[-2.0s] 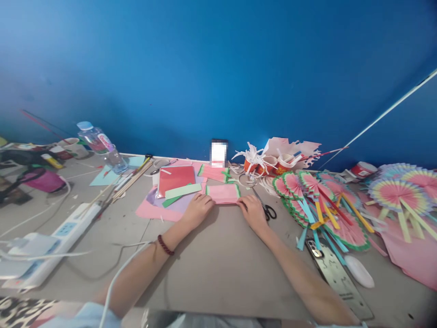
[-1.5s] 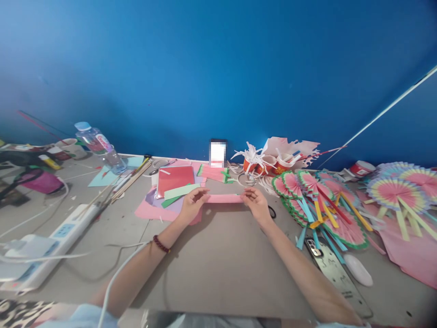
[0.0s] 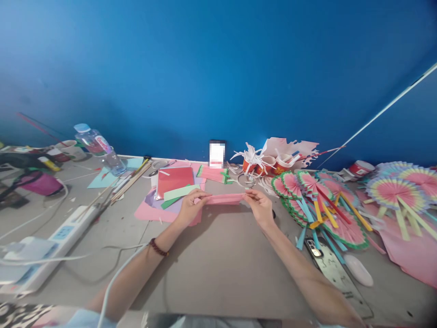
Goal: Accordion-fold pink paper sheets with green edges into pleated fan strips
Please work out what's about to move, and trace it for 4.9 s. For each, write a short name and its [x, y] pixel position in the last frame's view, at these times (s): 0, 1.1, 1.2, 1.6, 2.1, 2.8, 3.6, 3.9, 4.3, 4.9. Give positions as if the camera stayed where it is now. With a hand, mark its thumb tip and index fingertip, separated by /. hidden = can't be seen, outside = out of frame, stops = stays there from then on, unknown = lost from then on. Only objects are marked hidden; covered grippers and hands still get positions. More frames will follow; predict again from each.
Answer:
left hand: [209, 198]/[210, 197] [207, 199]/[209, 200] [207, 198]/[209, 200] [209, 199]/[208, 201] [212, 204]/[213, 200] [221, 211]/[223, 211] [220, 209]/[217, 212] [220, 208]/[218, 210] [218, 207]/[214, 212] [209, 206]/[216, 205]
right hand: [244, 196]/[245, 193] [241, 199]/[244, 199] [241, 200]/[244, 199] [242, 199]/[243, 198] [241, 201]/[241, 202] [230, 213]/[228, 214] [233, 209]/[231, 212] [234, 209]/[231, 212] [236, 207]/[232, 211] [239, 204]/[235, 207]

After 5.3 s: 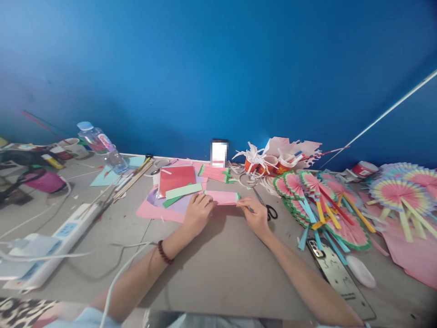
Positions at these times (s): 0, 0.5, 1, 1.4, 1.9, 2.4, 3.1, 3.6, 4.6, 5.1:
pink paper sheet with green edges: [223, 198] [223, 198] [225, 197] [226, 195] [224, 202] [225, 209] [228, 244] [226, 239] [221, 232] [229, 215]
left hand: [212, 204]/[217, 204] [211, 203]/[215, 203] [209, 200]/[211, 204] [206, 202]/[214, 203] [205, 196]/[209, 194] [217, 201]/[212, 192] [230, 226]/[230, 198] [228, 216]/[228, 215] [224, 213]/[221, 216] [215, 203]/[214, 205]
right hand: [241, 204]/[238, 207] [243, 202]/[241, 204] [246, 199]/[244, 200] [247, 198]/[246, 200] [232, 220]/[228, 221] [216, 237]/[213, 238] [231, 214]/[232, 213] [231, 211]/[231, 212] [233, 214]/[229, 213] [246, 199]/[245, 199]

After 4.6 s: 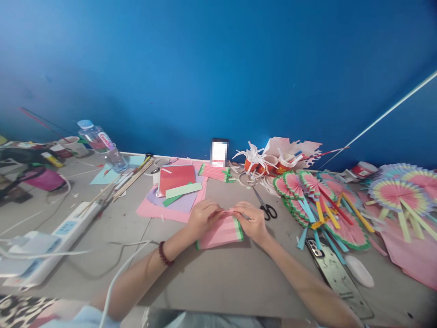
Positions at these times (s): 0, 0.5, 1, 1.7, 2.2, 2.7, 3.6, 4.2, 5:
pink paper sheet with green edges: [221, 231] [228, 214] [228, 213] [226, 215] [227, 196] [223, 193] stops
left hand: [224, 212]/[221, 215] [214, 202]/[214, 204] [215, 200]/[215, 201] [214, 201]/[213, 202] [209, 202]/[213, 201] [209, 205]/[214, 206] [210, 199]/[215, 202] stops
right hand: [233, 213]/[228, 212] [245, 198]/[244, 198] [244, 196]/[244, 199] [242, 199]/[241, 201] [248, 200]/[244, 200] [240, 204]/[237, 206] [241, 201]/[239, 202] stops

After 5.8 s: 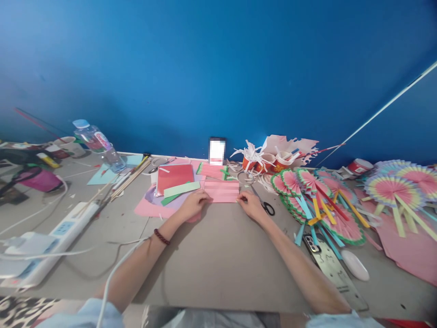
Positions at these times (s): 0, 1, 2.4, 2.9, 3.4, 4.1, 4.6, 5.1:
left hand: [209, 198]/[212, 202] [209, 198]/[212, 200] [218, 218]/[219, 203] [215, 203]/[216, 204] [214, 200]/[214, 202] [212, 201]/[215, 202] [212, 199]/[213, 199] [210, 197]/[211, 201]
right hand: [239, 200]/[238, 202] [239, 200]/[236, 201] [231, 216]/[227, 202] [233, 205]/[232, 202] [234, 200]/[233, 202] [238, 198]/[236, 202] stops

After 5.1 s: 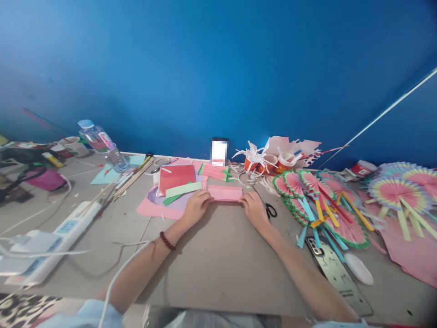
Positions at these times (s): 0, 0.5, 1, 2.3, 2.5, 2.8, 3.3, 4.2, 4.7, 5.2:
left hand: [212, 198]/[213, 202] [220, 203]/[217, 211] [211, 199]/[213, 198] [217, 208]/[219, 209] [216, 208]/[222, 207] [215, 208]/[223, 206] [219, 209]/[223, 208] [217, 205]/[220, 204] [215, 200]/[218, 202] [215, 199]/[218, 202]
right hand: [242, 199]/[240, 203] [230, 210]/[228, 214] [230, 213]/[224, 209] [233, 209]/[234, 210] [234, 209]/[232, 209] [241, 210]/[235, 205] [239, 208]/[236, 210] [236, 206]/[235, 207] [239, 200]/[237, 202] [239, 200]/[236, 202]

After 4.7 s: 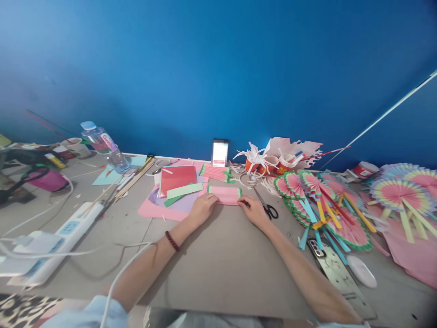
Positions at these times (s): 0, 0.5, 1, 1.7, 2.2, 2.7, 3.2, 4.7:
right hand: [240, 201]/[238, 203] [240, 201]/[237, 203] [240, 202]/[238, 204] [240, 202]/[238, 204] [240, 202]/[238, 204] [239, 205]/[234, 206] [237, 213]/[232, 205] [238, 215]/[233, 205]

